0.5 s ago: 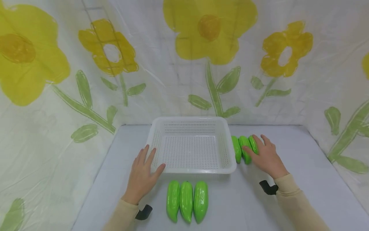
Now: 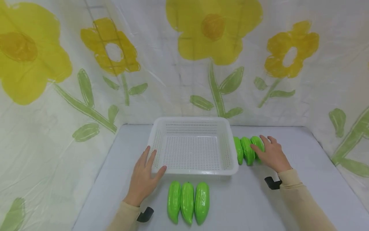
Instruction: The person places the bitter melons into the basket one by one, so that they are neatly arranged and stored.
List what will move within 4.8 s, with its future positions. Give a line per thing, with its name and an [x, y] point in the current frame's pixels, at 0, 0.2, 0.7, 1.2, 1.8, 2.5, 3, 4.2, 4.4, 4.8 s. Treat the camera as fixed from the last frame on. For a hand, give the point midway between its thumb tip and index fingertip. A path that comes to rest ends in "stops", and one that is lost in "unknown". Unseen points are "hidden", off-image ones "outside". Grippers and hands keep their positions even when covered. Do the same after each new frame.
green bitter melon: [258, 146] [258, 146] [258, 146] [257, 148] [257, 148] [257, 141] [240, 135] [196, 136] [191, 138] [185, 140]
right hand: [254, 141] [255, 140] [258, 140] [255, 140] [255, 139] [255, 131] [239, 126] [194, 128] [189, 129] [183, 131]

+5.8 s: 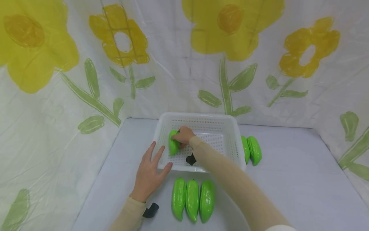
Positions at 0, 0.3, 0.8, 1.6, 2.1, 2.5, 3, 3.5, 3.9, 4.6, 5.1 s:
right hand: [172, 137] [170, 137] [170, 136] [175, 129] [177, 128] [184, 128] [204, 126] [227, 126] [234, 127] [244, 129] [251, 131]

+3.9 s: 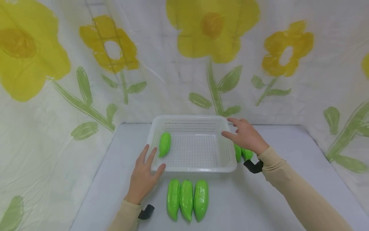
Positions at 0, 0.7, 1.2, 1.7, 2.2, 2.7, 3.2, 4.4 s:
green bitter melon: [247, 152] [247, 152] [247, 152] [247, 152] [246, 149] [246, 149] [246, 147] [246, 136]
right hand: [223, 126] [232, 128] [240, 129] [241, 135] [239, 139] [240, 140] [241, 138] [240, 127]

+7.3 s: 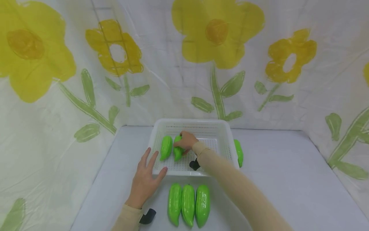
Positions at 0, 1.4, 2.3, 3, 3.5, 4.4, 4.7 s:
right hand: [174, 141] [172, 136] [176, 134] [198, 131] [219, 130] [236, 132] [236, 137]

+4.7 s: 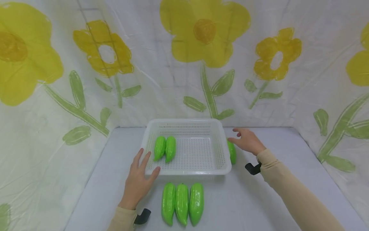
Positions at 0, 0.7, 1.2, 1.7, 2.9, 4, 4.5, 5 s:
green bitter melon: [232, 152] [231, 150] [231, 150] [231, 150] [239, 140] [221, 139] [206, 141] [194, 142]
right hand: [228, 135] [222, 141] [222, 141] [223, 142] [234, 131] [215, 131] [200, 132] [189, 133]

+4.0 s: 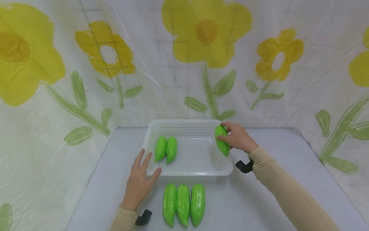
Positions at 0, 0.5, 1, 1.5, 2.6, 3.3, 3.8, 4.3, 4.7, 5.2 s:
green bitter melon: [223, 140] [208, 142] [196, 143] [189, 144] [182, 149] stops
right hand: [217, 131] [202, 133] [190, 134] [183, 136] [177, 143] [178, 140] [183, 132] [188, 130] [193, 134] [196, 158]

